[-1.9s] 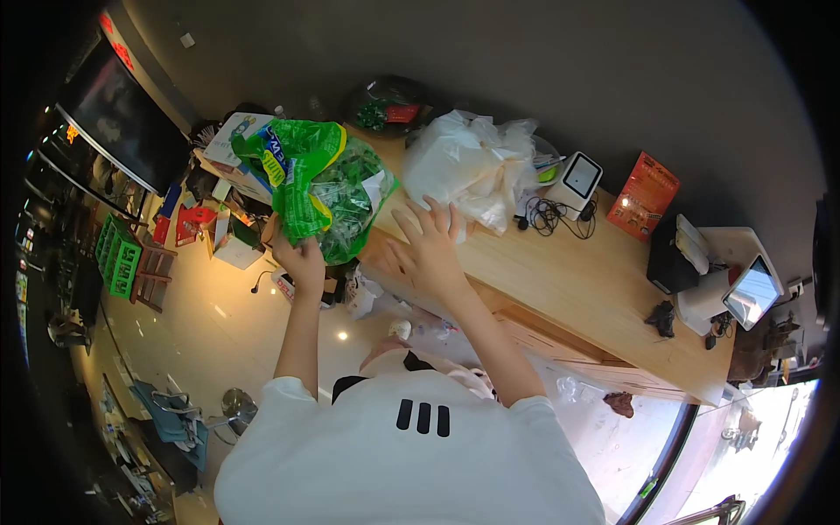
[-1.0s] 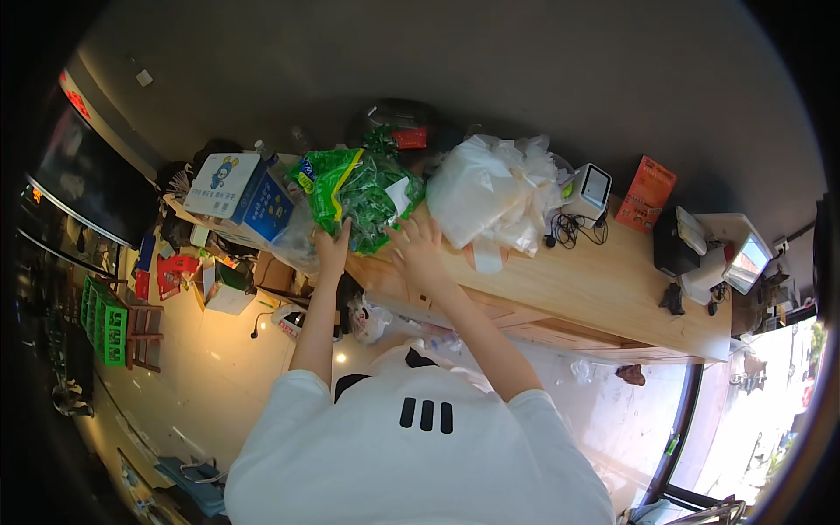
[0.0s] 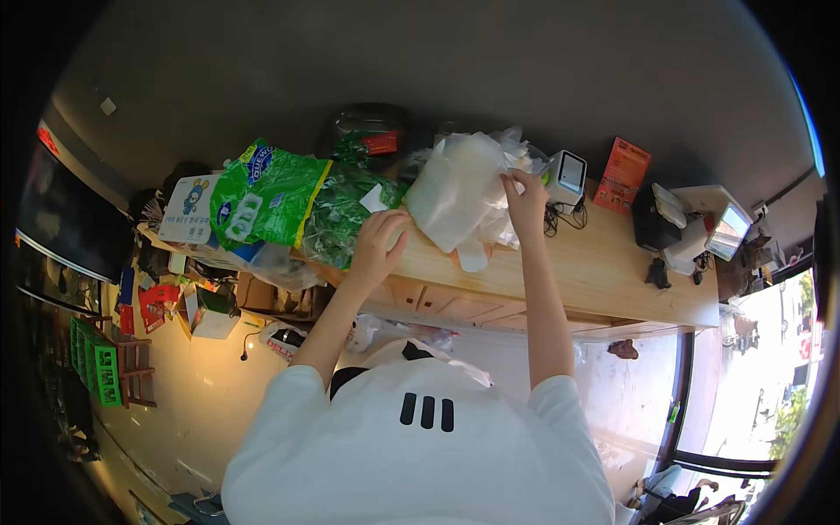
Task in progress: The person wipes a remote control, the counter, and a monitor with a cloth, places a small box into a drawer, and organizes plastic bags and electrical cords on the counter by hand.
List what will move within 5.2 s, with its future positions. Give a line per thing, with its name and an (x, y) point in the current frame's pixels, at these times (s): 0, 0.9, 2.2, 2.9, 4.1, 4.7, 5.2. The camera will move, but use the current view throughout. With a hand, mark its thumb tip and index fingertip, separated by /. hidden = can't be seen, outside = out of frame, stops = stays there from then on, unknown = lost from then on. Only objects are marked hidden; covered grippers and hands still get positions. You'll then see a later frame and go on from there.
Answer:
stack of white plastic bags: (459, 188) (465, 175) (473, 190) (462, 194) (465, 194) (535, 180) (591, 231)
left hand: (405, 234)/(405, 217) (462, 191)/(449, 171) (470, 215)/(466, 183) (456, 173)/(453, 138) (457, 203)/(460, 175) (521, 215)/(534, 183) (536, 257)/(541, 239)
right hand: (505, 177)/(507, 173) (438, 238)/(443, 224) (498, 195)/(500, 191) (486, 180)/(469, 155) (481, 184)/(478, 184) (560, 195)/(559, 190) (623, 240)/(621, 231)

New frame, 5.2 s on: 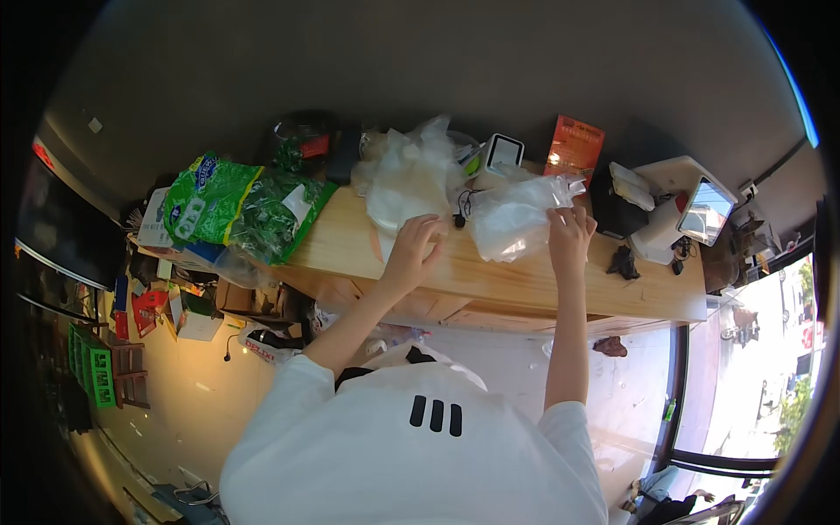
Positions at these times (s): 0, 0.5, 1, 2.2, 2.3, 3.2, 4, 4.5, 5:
stack of white plastic bags: (517, 215) (526, 223) (520, 217) (531, 220) (531, 220) (531, 220) (577, 244) (573, 334) (565, 346)
left hand: (442, 244)/(442, 225) (403, 208)/(400, 198) (413, 168)/(404, 153) (500, 322)/(500, 308) (500, 337)/(500, 323) (555, 274)/(559, 257) (561, 270)/(571, 258) (548, 367)/(563, 356) (547, 362)/(560, 354)
right hand: (555, 222)/(551, 212) (559, 225)/(555, 217) (551, 219)/(548, 213) (534, 301)/(534, 285) (524, 321)/(522, 308) (577, 312)/(577, 302) (594, 265)/(595, 248) (578, 357)/(582, 348) (570, 359)/(569, 355)

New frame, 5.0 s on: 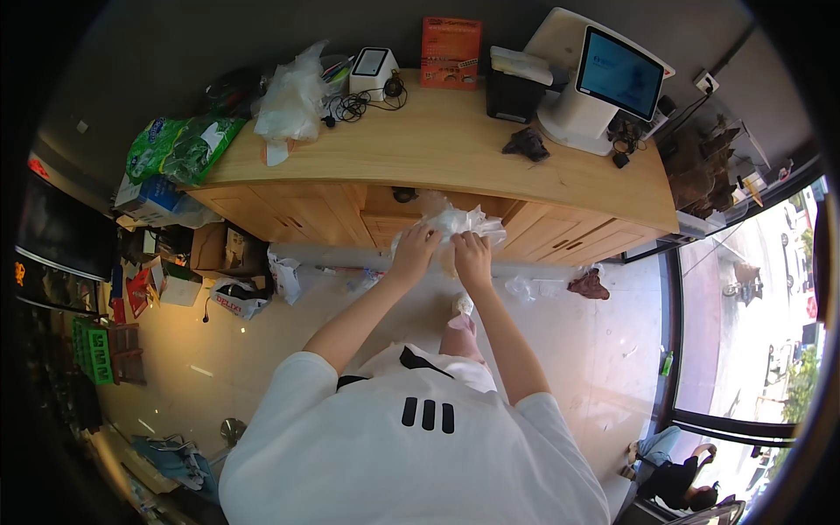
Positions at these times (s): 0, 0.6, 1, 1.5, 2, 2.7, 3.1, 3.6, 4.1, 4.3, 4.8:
stack of white plastic bags: (449, 230) (462, 220) (466, 222) (473, 222) (482, 223) stops
left hand: (429, 248)/(439, 235) (444, 215)/(449, 200) (449, 231)/(454, 220) (456, 201)/(455, 190) (401, 245)/(399, 225) (293, 162)/(286, 148) (262, 112)/(258, 100) (279, 102)/(279, 90) (276, 116)/(277, 115) (274, 101)/(271, 99) (283, 99)/(284, 88)
right hand: (458, 246)/(454, 239) (473, 208)/(470, 200) (472, 226)/(471, 214) (464, 199)/(471, 189) (404, 238)/(408, 214) (320, 155)/(321, 132) (292, 125)/(294, 104) (281, 113)/(283, 94) (290, 96)/(289, 83) (292, 96)/(294, 86) (287, 102)/(292, 95)

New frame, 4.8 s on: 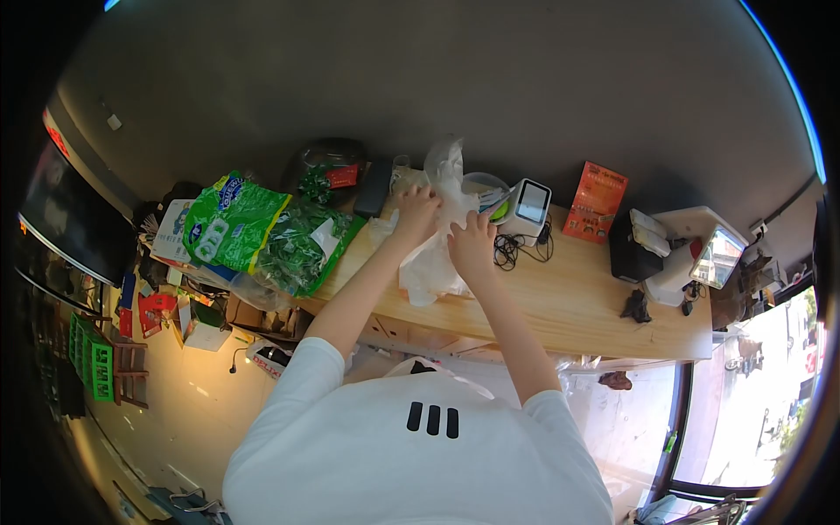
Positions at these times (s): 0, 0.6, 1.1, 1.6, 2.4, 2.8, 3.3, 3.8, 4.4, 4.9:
bunch of translucent plastic bags: (440, 226) (488, 204) (583, 306) (583, 369) (533, 357) (529, 355) (530, 360) (529, 360) (522, 362) (518, 356)
left hand: (435, 222)/(438, 207) (488, 233)/(491, 223) (569, 331)/(581, 325) (585, 394)/(584, 392) (544, 367)/(548, 359) (552, 366)/(561, 353) (522, 373)/(532, 355) (516, 355)/(522, 343) (525, 353)/(529, 342) (509, 361)/(516, 346)
right hand: (452, 237)/(457, 229) (492, 249)/(504, 229) (570, 342)/(587, 331) (574, 401)/(579, 395) (540, 371)/(543, 355) (552, 350)/(548, 340) (554, 325)/(543, 319) (547, 351)/(549, 342) (524, 341)/(527, 329) (519, 332)/(521, 317)

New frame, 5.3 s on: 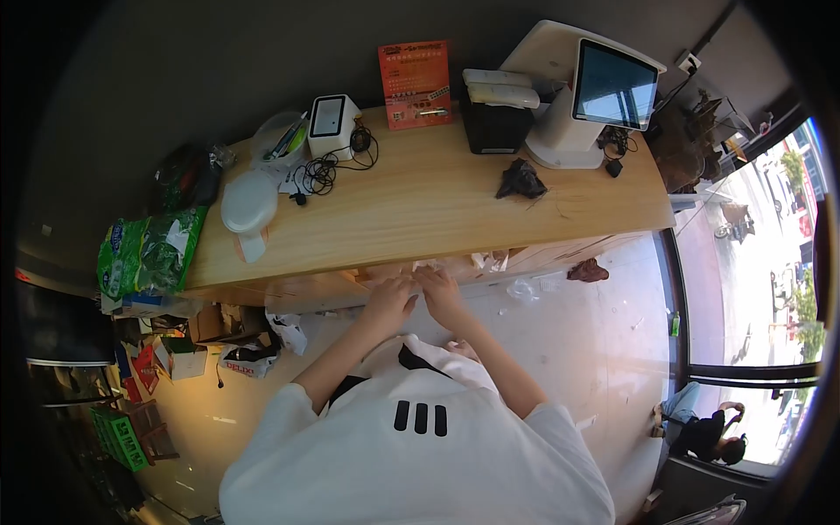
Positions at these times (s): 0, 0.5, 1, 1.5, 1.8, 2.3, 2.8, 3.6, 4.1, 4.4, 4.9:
dark cloth: (521, 180) (521, 180) (521, 180) (525, 180) (555, 186) (526, 186) (527, 186) (563, 200) (603, 219) (648, 223) (532, 166)
thin wire tie: (562, 210) (561, 201) (560, 192) (597, 248) hidden hidden hidden hidden hidden hidden hidden
left hand: (413, 299)/(414, 283) (511, 238)/(509, 229) (542, 210)/(540, 203) (537, 192)/(536, 179) (560, 192)/(564, 187) (522, 205)/(520, 195) (476, 216)/(473, 208) (438, 230)/(435, 224) (515, 216)/(512, 209) (570, 210)/(567, 202) (538, 173)/(541, 153)
right hand: (427, 291)/(416, 272) (565, 204)/(568, 200) (574, 193)/(573, 193) (612, 258)/(610, 255) (592, 212)/(590, 201) (542, 195)/(539, 180) (545, 192)/(543, 182) (563, 211)/(555, 205) (609, 229)/(605, 227) (657, 225)/(652, 220) (594, 201)/(589, 185)

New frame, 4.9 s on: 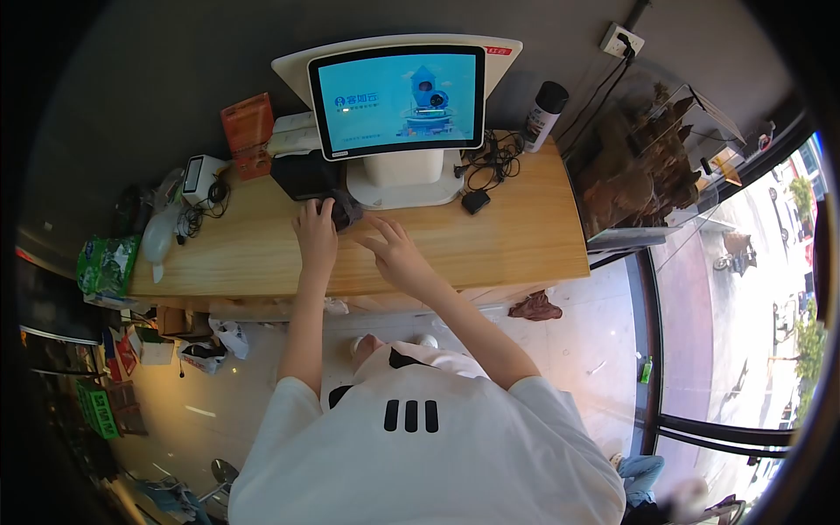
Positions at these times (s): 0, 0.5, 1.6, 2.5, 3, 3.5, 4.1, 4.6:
black power adapter with cord: (475, 201) (475, 201) (495, 214) (485, 217) (539, 230) (504, 232) (489, 211) (451, 207)
black bundled power cord: (487, 167) (487, 167) (487, 167) (487, 159) (482, 175) (427, 239) stops
left hand: (330, 220)/(330, 198) (406, 242)/(407, 228) (478, 248)/(477, 232) (443, 200)/(441, 187) (407, 222)/(404, 222) (338, 244)/(337, 244) (449, 226)/(437, 215) (464, 222)/(449, 201)
right hand: (379, 254)/(360, 236) (489, 193)/(490, 180) (491, 240)/(485, 225) (485, 228)/(499, 199) (533, 241)/(551, 215) (501, 244)/(513, 218) (502, 206)/(493, 202) (461, 210)/(459, 199)

